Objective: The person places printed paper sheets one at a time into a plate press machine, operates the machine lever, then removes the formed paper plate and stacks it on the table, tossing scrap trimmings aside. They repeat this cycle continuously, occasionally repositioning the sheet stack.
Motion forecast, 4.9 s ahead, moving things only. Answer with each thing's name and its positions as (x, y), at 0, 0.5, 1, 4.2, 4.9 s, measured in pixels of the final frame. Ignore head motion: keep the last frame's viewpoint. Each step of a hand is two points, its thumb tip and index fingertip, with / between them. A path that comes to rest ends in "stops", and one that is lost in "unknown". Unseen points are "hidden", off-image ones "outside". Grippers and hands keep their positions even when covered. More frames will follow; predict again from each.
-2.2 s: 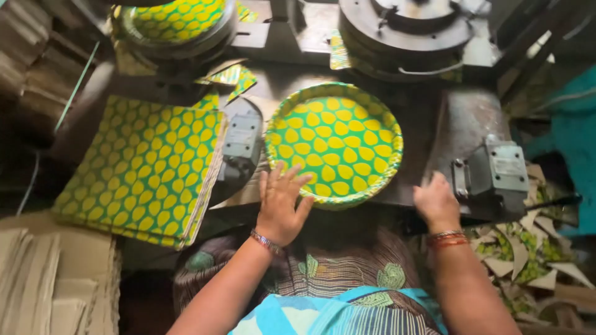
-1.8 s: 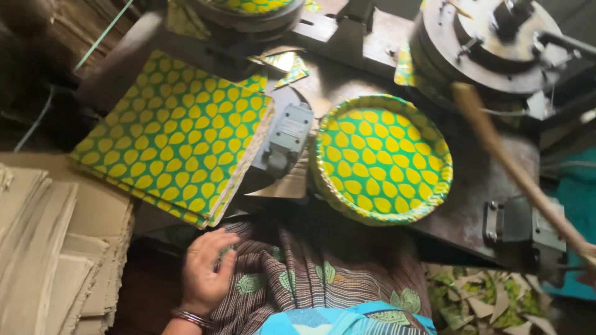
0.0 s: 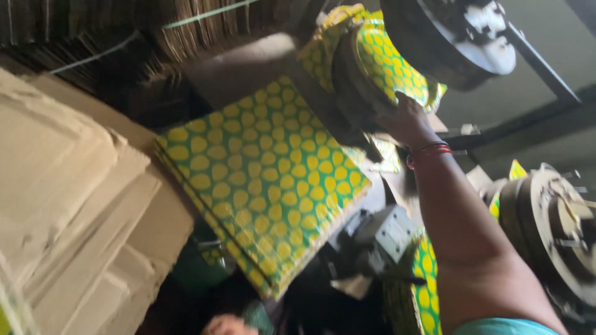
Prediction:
wooden stick: hidden hidden hidden (227, 299) (527, 313)
green and yellow paper plate: (393, 63) (391, 54) (375, 79) (294, 190) (294, 190)
right hand: (379, 118)/(399, 91) (376, 99)/(389, 76) (371, 135)/(369, 125) unknown

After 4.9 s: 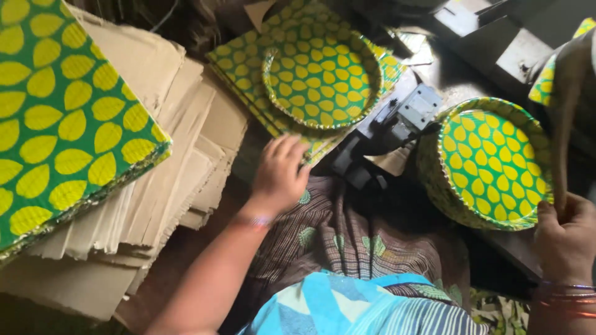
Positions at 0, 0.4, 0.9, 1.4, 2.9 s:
wooden stick: (562, 130) outside outside (539, 250) (516, 246)
green and yellow paper plate: (322, 76) (308, 85) (492, 165) (460, 155) (482, 152)
leaf-printed paper sheet: (250, 70) (250, 70) (250, 70) (250, 70) (286, 76)
left hand: (308, 165)/(307, 144) (302, 118)/(306, 110) (475, 226)/(484, 225) (436, 194)/(452, 189) (269, 140)/(257, 135)
right hand: (544, 206)/(553, 203) outside outside (526, 288)/(547, 273) (313, 169)/(300, 145)

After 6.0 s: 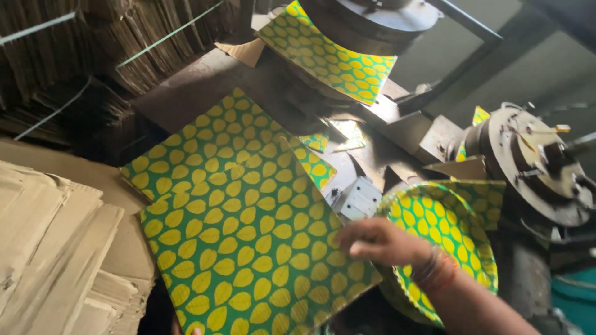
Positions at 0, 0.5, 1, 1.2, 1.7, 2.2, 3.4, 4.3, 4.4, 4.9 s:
leaf-printed paper sheet: (256, 247) (254, 291) (194, 216) (160, 174) (248, 170) (250, 152) (242, 153) stops
black machine lever: (333, 223) (333, 223) (309, 245) (310, 250) (309, 255) (310, 257) (315, 257) (337, 218) (331, 225) (318, 247)
right hand: (358, 240)/(343, 229) (337, 307)/(335, 291) (338, 300)/(325, 285) (333, 309)/(325, 291) (329, 308)/(322, 289) (326, 306)/(319, 288) (323, 301)/(323, 283) (348, 242)/(344, 233) (336, 269)/(329, 255) (315, 293)/(312, 273)

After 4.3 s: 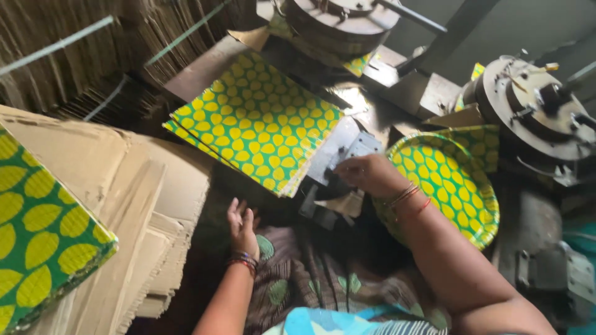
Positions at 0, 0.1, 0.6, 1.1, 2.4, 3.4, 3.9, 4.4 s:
leaf-printed paper scrap: (479, 142) (479, 142) (479, 142) (479, 142) (479, 142) (479, 142) (479, 142) (573, 177)
black machine lever: (343, 169) (338, 174) (329, 192) (379, 187) stops
left hand: (248, 212)/(236, 200) (248, 212)/(235, 200) (246, 213)/(232, 200) (238, 215)/(222, 200) (431, 265)/(433, 237) (468, 265)/(470, 220) stops
right hand: (345, 174)/(341, 168) (337, 193)/(331, 186) (321, 213)/(318, 200) (424, 168)/(440, 137) outside outside outside (549, 204)/(549, 197)

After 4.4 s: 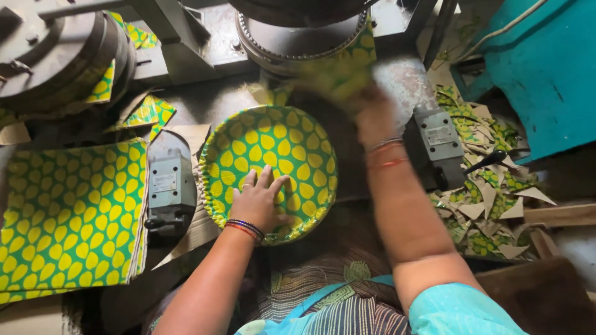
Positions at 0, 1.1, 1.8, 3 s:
green and yellow paper plate: hidden (300, 36) (289, 123) (235, 210)
leaf-printed paper sheet: (70, 219) (70, 219) (70, 219) (72, 207)
leaf-printed paper scrap: (335, 76) (515, 44) hidden hidden
left hand: (292, 225)/(285, 177) (294, 228)/(287, 179) (257, 197)/(237, 176) (112, 273)/(111, 262)
right hand: (363, 98)/(363, 89) (441, 56)/(451, 52) (290, 188)/(285, 180) (256, 264)/(240, 245)

